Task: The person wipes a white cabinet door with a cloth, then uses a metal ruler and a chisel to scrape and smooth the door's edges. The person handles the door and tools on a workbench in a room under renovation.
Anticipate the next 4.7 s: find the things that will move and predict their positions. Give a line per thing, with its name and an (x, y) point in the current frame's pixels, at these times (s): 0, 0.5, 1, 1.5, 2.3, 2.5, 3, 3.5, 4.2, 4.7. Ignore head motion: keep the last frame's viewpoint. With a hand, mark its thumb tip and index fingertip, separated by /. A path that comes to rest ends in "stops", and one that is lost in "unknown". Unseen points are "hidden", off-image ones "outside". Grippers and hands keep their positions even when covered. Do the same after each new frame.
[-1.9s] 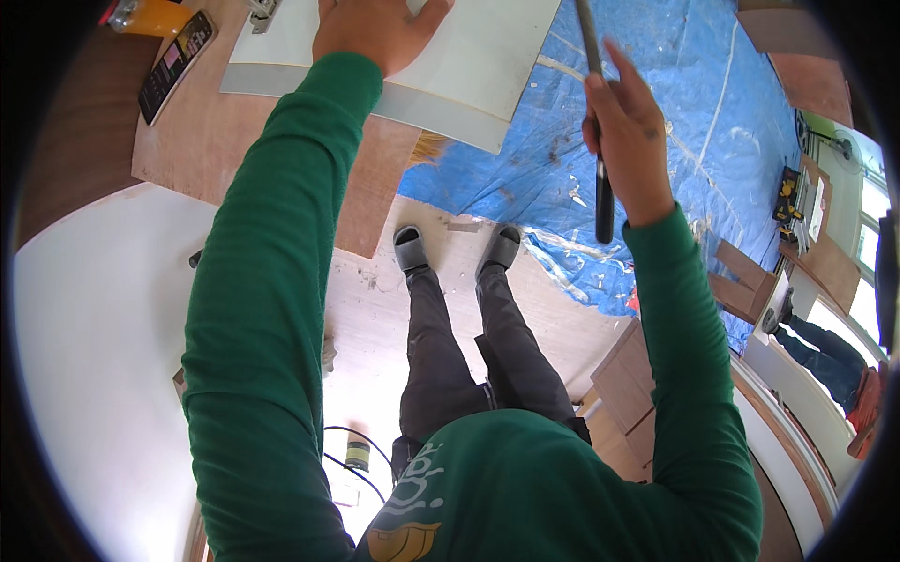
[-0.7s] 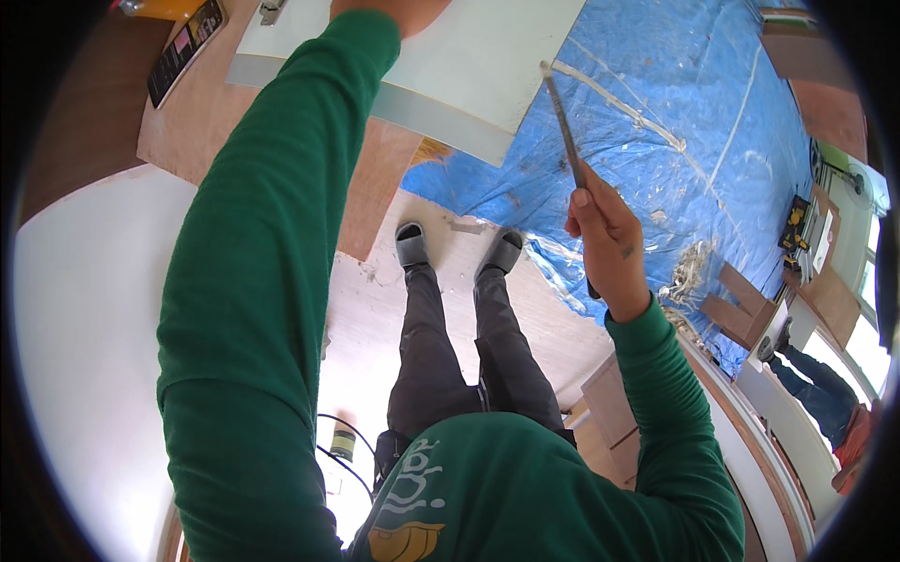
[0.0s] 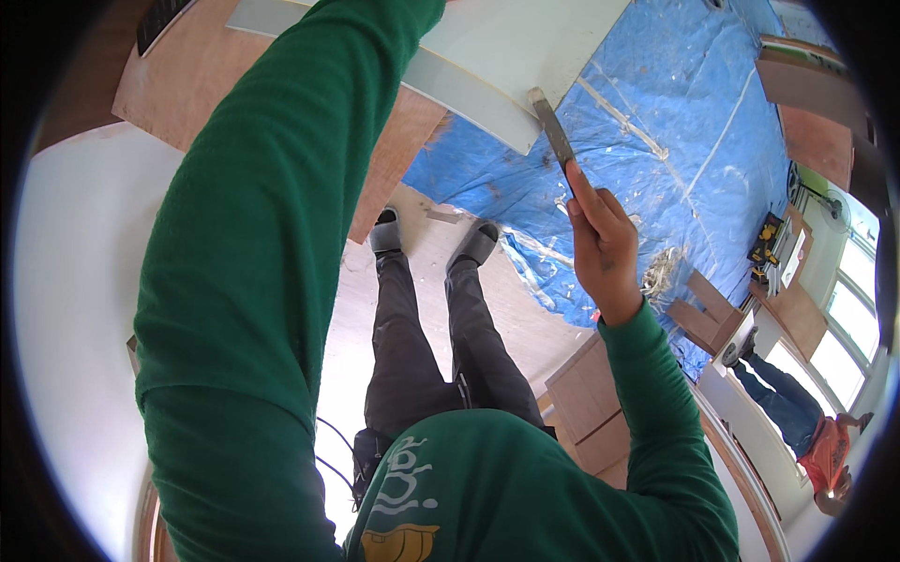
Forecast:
metal file with black handle: (570, 171) (577, 145) (577, 142) (575, 150) (590, 108) (571, 173) (629, 220) (614, 223) (607, 80) (604, 81)
right hand: (574, 203)/(572, 160) (580, 185)/(576, 141) (580, 183)/(576, 137) (578, 191)/(577, 145) (585, 155)/(586, 109) (575, 195)/(572, 151) (628, 199)/(635, 167) (612, 219)/(623, 176) (603, 122)/(607, 76) (600, 124)/(602, 83)

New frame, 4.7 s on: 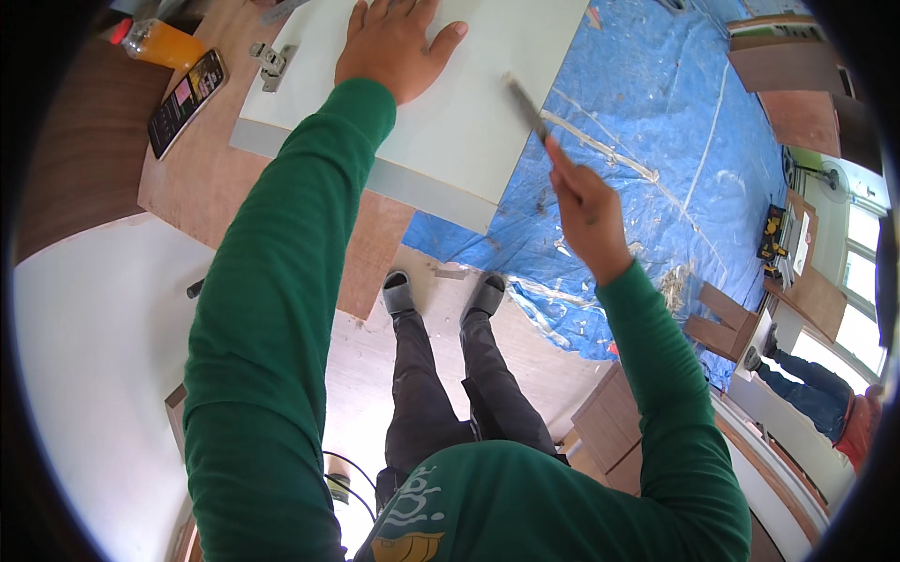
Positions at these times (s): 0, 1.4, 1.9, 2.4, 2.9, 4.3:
metal file with black handle: (550, 145) (550, 186) (557, 132) (562, 93) (575, 62) (530, 222)
right hand: (553, 186)/(548, 148) (554, 203)/(549, 165) (559, 159)/(556, 125) (561, 127)/(561, 90) (578, 81)/(575, 55) (530, 239)/(530, 195)

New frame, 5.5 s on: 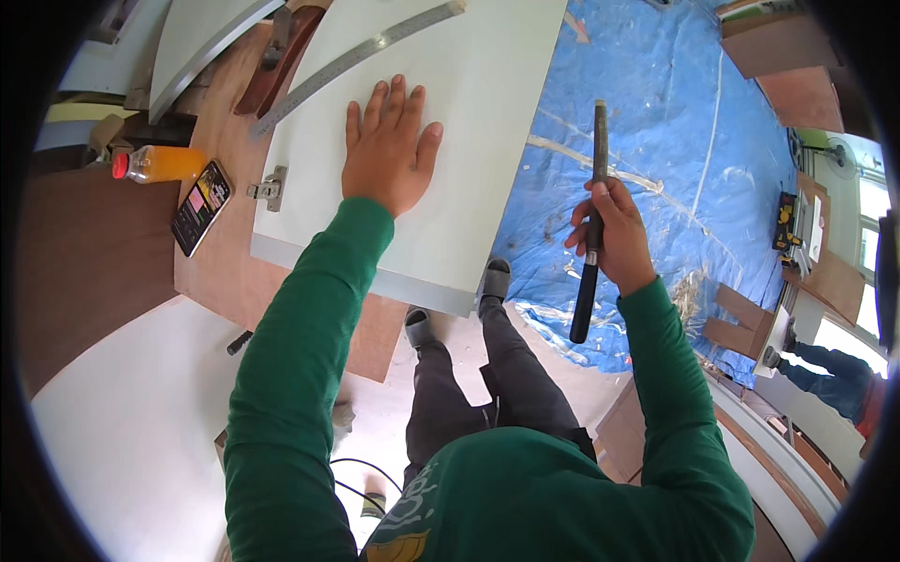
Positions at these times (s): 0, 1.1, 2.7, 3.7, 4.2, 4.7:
metal file with black handle: (595, 218) (545, 235) (591, 83) (630, 241) (584, 188) (576, 170)
white cabinet door with hinges: (443, 112) (443, 112) (443, 112) (427, 104) (429, 49) (429, 49)
left hand: (431, 128)/(416, 88) (424, 128)/(410, 84) (431, 133)/(415, 88) (554, 156)/(557, 143) outside outside
right hand: (594, 189)/(579, 187) (551, 258)/(553, 256) (584, 82)/(581, 104) (620, 239)/(614, 226) (582, 189)/(577, 161) (586, 138)/(553, 141)

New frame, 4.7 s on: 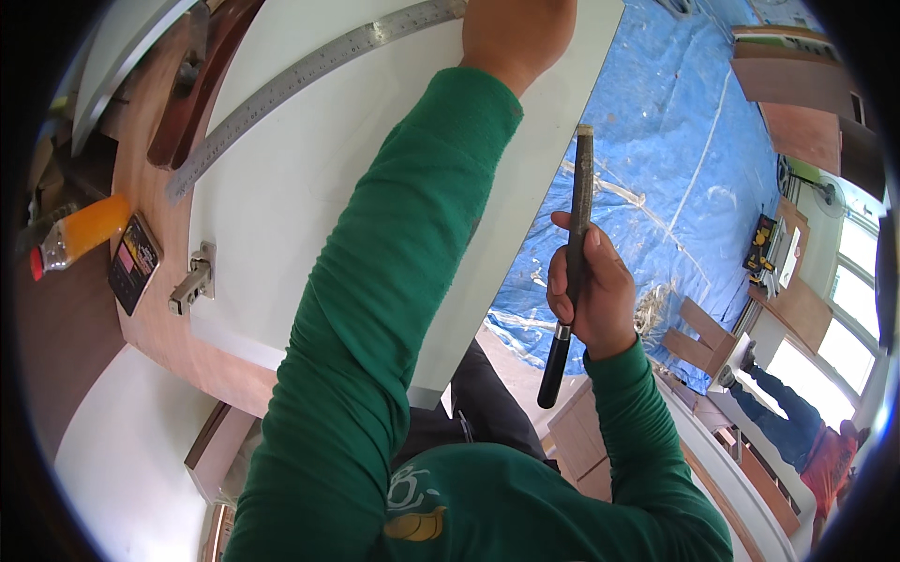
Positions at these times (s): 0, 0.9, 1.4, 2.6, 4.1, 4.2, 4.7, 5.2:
metal file with black handle: (575, 264) (623, 209) (617, 206) (625, 203) (562, 239) (562, 237) (563, 234) (636, 189)
left hand: outside (640, 116)/(659, 73) (672, 104)/(655, 96) (672, 138)/(668, 89) outside outside outside (630, 38)/(619, 35)
right hand: (597, 228)/(554, 217) (651, 177)/(606, 168) (642, 183)/(597, 179) (647, 178)/(610, 166) (558, 262)/(558, 223) (557, 260)/(558, 220) (558, 258)/(559, 218) (622, 214)/(636, 167)

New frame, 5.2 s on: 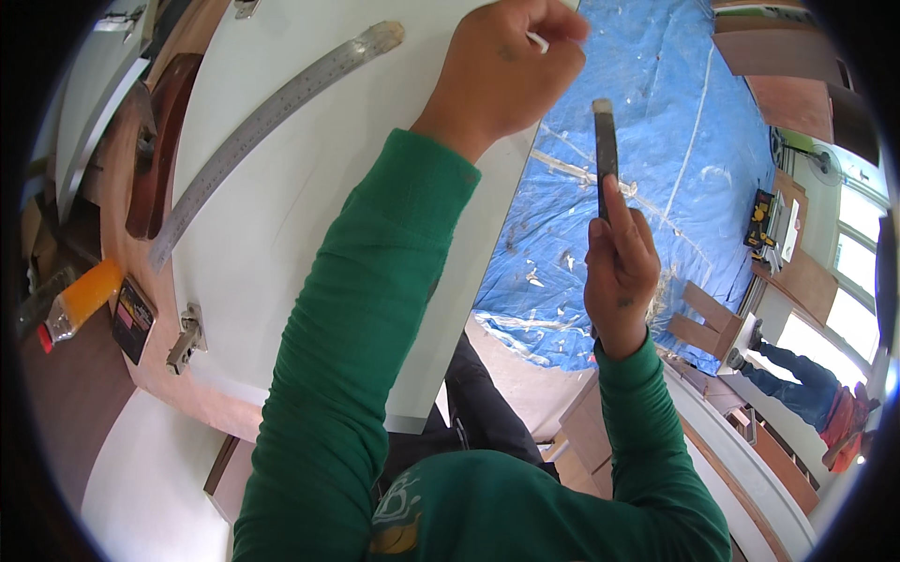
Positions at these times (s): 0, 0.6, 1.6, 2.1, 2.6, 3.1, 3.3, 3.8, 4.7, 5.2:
metal file with black handle: (607, 204) (616, 177) (613, 172) (566, 234) (572, 204) (557, 249) (546, 264) (522, 270) (529, 272) (539, 259)
left hand: (583, 41)/(573, 37) (596, 105)/(582, 101) (605, 93)/(591, 88) outside/(556, 37) outside/(551, 18) outside/(549, 16) outside/(551, 15) outside/(551, 15) outside outside
right hand: (595, 230)/(604, 182) (607, 195)/(619, 142) (606, 184)/(620, 131) (562, 253)/(567, 207) (556, 209)/(574, 155) (561, 237)/(534, 235) (543, 253)/(529, 273) (518, 264)/(520, 293) (524, 258)/(529, 293) (533, 233)/(531, 273)

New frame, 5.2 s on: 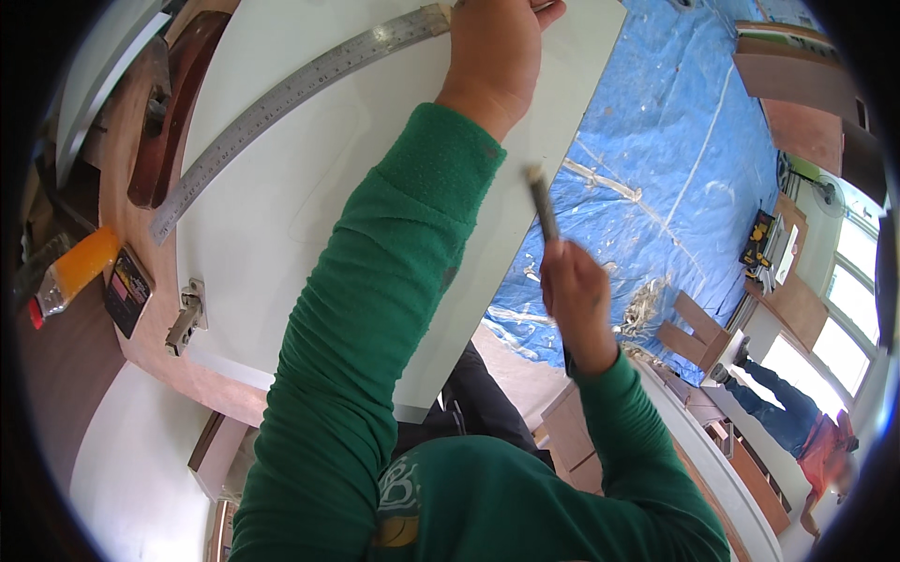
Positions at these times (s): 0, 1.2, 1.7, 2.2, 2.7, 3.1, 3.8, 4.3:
metal file with black handle: (554, 260) (585, 215) (612, 136) (614, 145) (617, 165) (622, 147) (629, 117) (593, 204)
right hand: (552, 234)/(544, 273) (589, 166)/(577, 215) (608, 89)/(597, 138) (609, 92)/(601, 140) (614, 91)/(605, 138) (617, 72)/(609, 116) (613, 50)/(612, 94) (591, 126)/(585, 174)

